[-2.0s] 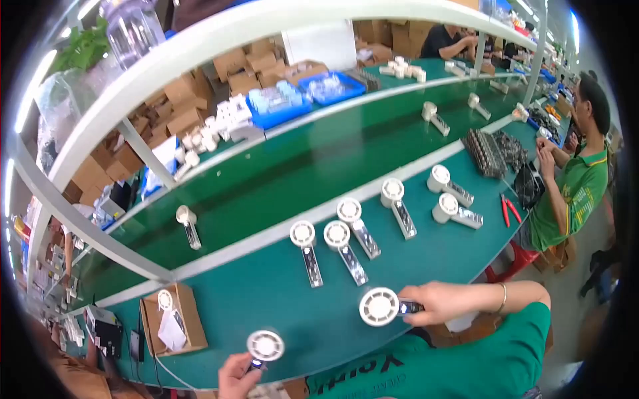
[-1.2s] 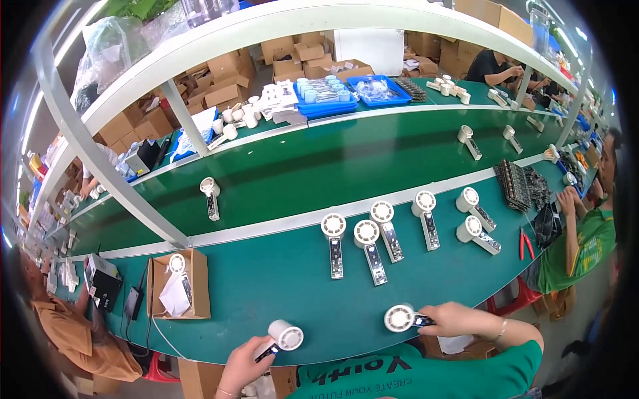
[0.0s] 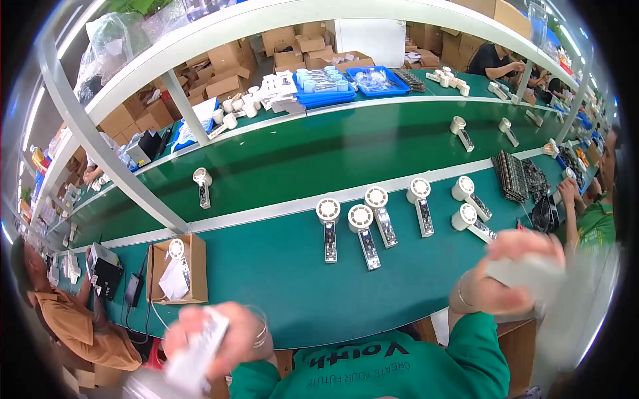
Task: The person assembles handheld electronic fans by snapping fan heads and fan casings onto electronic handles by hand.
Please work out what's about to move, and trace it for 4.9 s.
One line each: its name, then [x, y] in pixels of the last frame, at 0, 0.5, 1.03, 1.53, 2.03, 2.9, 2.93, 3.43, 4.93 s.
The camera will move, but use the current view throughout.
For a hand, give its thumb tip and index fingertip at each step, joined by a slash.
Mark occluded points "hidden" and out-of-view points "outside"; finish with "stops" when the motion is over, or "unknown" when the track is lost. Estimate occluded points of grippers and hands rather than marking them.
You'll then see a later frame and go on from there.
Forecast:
white handheld fan: [185, 369] [223, 359] [252, 161] [219, 182] stops
white handheld fan: [554, 289] [533, 334] [356, 141] [325, 155] stops
white handheld fan: [329, 227] [329, 227] [329, 227] [329, 227] [311, 238] [276, 298] [277, 301] [271, 320] [205, 354]
white handheld fan: [364, 233] [364, 233] [364, 233] [364, 233] [356, 232] [384, 285] [390, 282] [393, 290] [514, 281]
left hand: [202, 380]/[168, 346] [234, 391]/[195, 368] [257, 172]/[252, 174] [326, 227]/[314, 232] [319, 247]/[311, 240] [276, 319]/[272, 301] [276, 320]/[272, 303] [272, 335]/[270, 322] [229, 334]/[232, 308]
right hand: [530, 309]/[558, 260] [516, 358]/[554, 321] [355, 147]/[365, 152] [361, 223]/[376, 221] [362, 250]/[367, 237] [396, 305]/[394, 282] [397, 306]/[396, 283] [406, 308]/[409, 293] [470, 308]/[480, 272]

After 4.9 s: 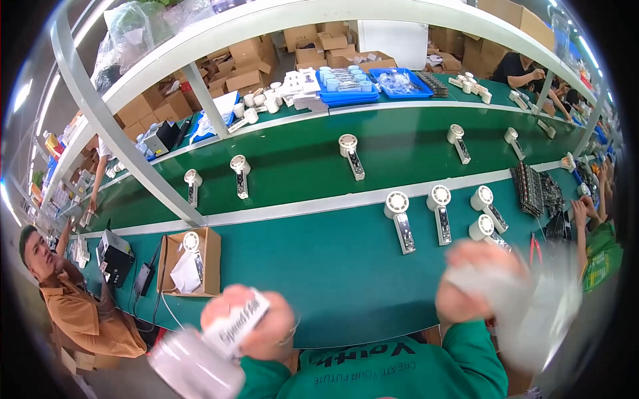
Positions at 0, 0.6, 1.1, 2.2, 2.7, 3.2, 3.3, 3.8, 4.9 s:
white handheld fan: [215, 349] [220, 311] [250, 337] [269, 172] stops
white handheld fan: [524, 299] [504, 256] [510, 283] [388, 155] stops
white handheld fan: [400, 219] [400, 219] [400, 219] [400, 219] [396, 221] [211, 367] [223, 343] [307, 314] [187, 358]
white handheld fan: [440, 211] [440, 211] [440, 211] [440, 211] [457, 207] [577, 306] [556, 284] [428, 294] [578, 321]
left hand: [240, 330]/[245, 304] [254, 308]/[251, 287] [269, 333]/[251, 309] [374, 219]/[362, 225] [398, 231]/[388, 227] [231, 381]/[169, 327] [250, 353]/[210, 312] [294, 328]/[293, 314] [206, 361]/[192, 335]
right hand: [479, 323]/[493, 287] [458, 292]/[475, 254] [470, 340]/[512, 295] [439, 187]/[452, 196] [442, 221]/[447, 215] [539, 332]/[584, 272] [522, 331]/[568, 268] [441, 312]/[437, 290] [535, 341]/[553, 305]

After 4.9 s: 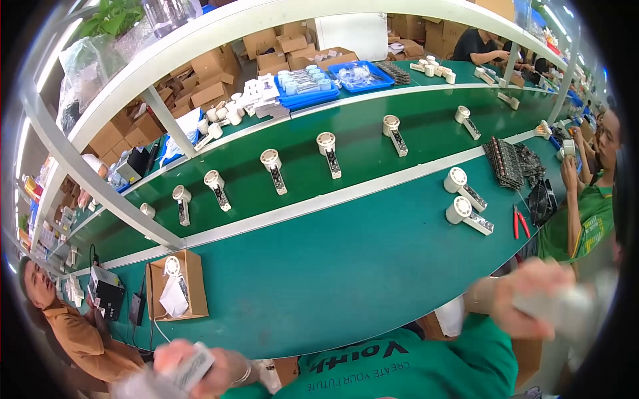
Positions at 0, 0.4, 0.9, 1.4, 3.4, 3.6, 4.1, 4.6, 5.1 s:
white handheld fan: [170, 381] [163, 380] [201, 381] [157, 371] [170, 381] [185, 380] [223, 377] [296, 281] [294, 304]
white handheld fan: [569, 309] [572, 291] [555, 327] [577, 291] [574, 259] [560, 258] [565, 287] [408, 230] [411, 273]
left hand: [191, 382]/[173, 358] outside/[157, 376] outside/[188, 380] outside/[174, 363] [187, 383]/[187, 365] outside/[166, 379] outside/[211, 390] [290, 302]/[278, 279] [293, 319]/[283, 305]
right hand: [523, 327]/[540, 285] [527, 346]/[569, 276] [516, 339]/[555, 275] [551, 320]/[562, 277] [537, 293]/[552, 233] [540, 280]/[556, 233] [526, 327]/[565, 251] [424, 259]/[420, 226] [424, 289]/[419, 271]

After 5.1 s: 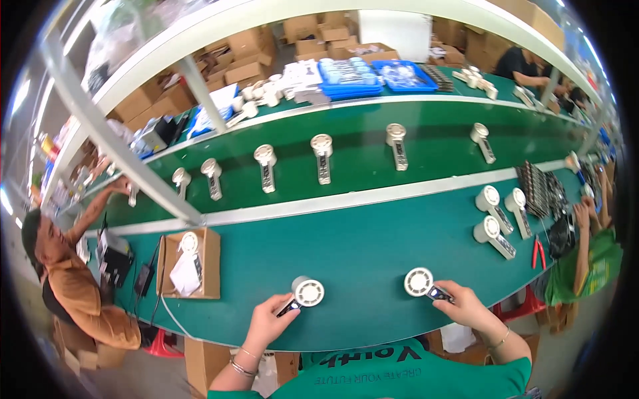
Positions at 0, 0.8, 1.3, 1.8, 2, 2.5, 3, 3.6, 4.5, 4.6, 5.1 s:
white handheld fan: [303, 296] [154, 339] [154, 340] [279, 157] [271, 162] [263, 168] stops
white handheld fan: [426, 286] [592, 308] [587, 287] [423, 129] [409, 135] [403, 143] stops
white handheld fan: [397, 145] [397, 145] [397, 145] [397, 145] [397, 145] [423, 131] [273, 238] [284, 249] [289, 238] [284, 237] [296, 232]
white handheld fan: [493, 236] [493, 236] [493, 236] [493, 236] [493, 236] [493, 236] [493, 236] [493, 236] [360, 218] [337, 219] [331, 223]
left hand: [299, 312]/[291, 295] [198, 365]/[181, 319] [188, 359]/[182, 314] [278, 163]/[279, 164] [270, 166]/[267, 175] [319, 167]/[310, 158] [363, 201]/[366, 202] [316, 252]/[321, 245] [298, 246]/[302, 238] [291, 245]/[296, 237] [300, 246]/[302, 239]
right hand: [435, 305]/[434, 285] [567, 318]/[586, 279] [565, 303]/[572, 268] [417, 132]/[418, 140] [404, 142]/[411, 146] [362, 161]/[372, 159] [372, 224]/[367, 207] [519, 256]/[525, 235] [361, 233]/[361, 225] [346, 225]/[339, 223] [338, 235]/[336, 224]

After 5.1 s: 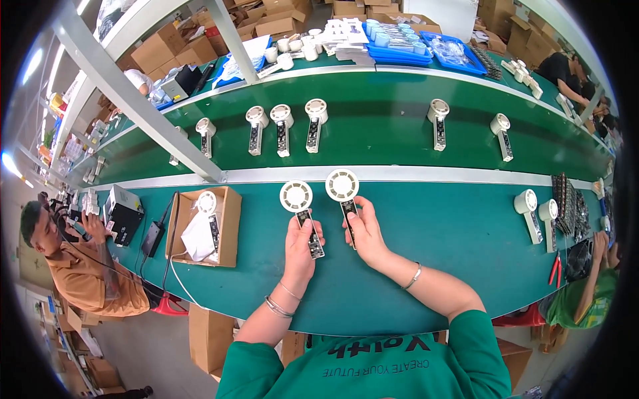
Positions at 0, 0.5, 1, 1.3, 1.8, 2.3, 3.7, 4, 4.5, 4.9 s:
white handheld fan: [303, 214] [309, 216] [311, 216] [312, 216] [314, 217] [314, 216] [319, 215] stops
white handheld fan: [345, 201] [346, 204] [348, 205] [349, 205] [351, 205] hidden [356, 203] stops
left hand: [308, 220]/[311, 213] [315, 223]/[318, 213] [318, 225]/[319, 212] [318, 225]/[318, 211] [323, 229]/[319, 209] [321, 225]/[320, 212] [327, 225]/[324, 210] stops

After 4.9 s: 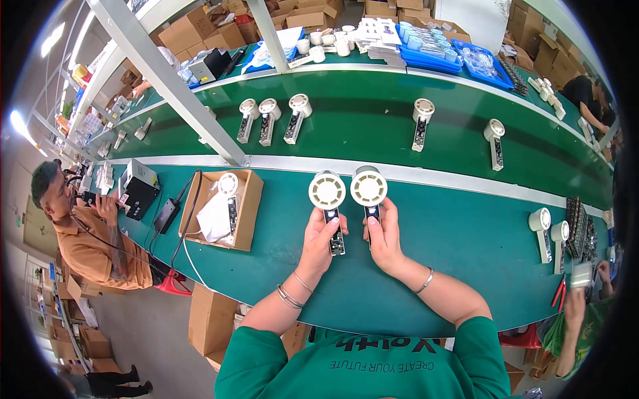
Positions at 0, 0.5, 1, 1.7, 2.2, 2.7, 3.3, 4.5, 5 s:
white handheld fan: [329, 207] [328, 207] [286, 192] [292, 201] stops
white handheld fan: [370, 200] [369, 199] [321, 176] [330, 190] stops
white handheld fan: [582, 279] [582, 279] [582, 279] [548, 258] [499, 219] [432, 183] [424, 189] [420, 209] [420, 208]
white handheld fan: [494, 143] [494, 143] [494, 143] [494, 143] [494, 143] [494, 143] [469, 158] [445, 225] [444, 228]
left hand: [337, 218]/[337, 204] [337, 217]/[337, 207] [278, 193]/[288, 197] [324, 211]/[316, 195] [455, 240]/[452, 229] [394, 195]/[395, 190] [390, 197]/[393, 195] [398, 208]/[396, 206] [397, 208]/[395, 207]
right hand: [371, 218]/[377, 198] [370, 217]/[376, 198] [320, 196]/[329, 187] [540, 266]/[548, 250] [459, 243]/[467, 235] [420, 195]/[423, 187] [465, 168]/[459, 167] [439, 235]/[437, 218] [442, 244]/[449, 231]

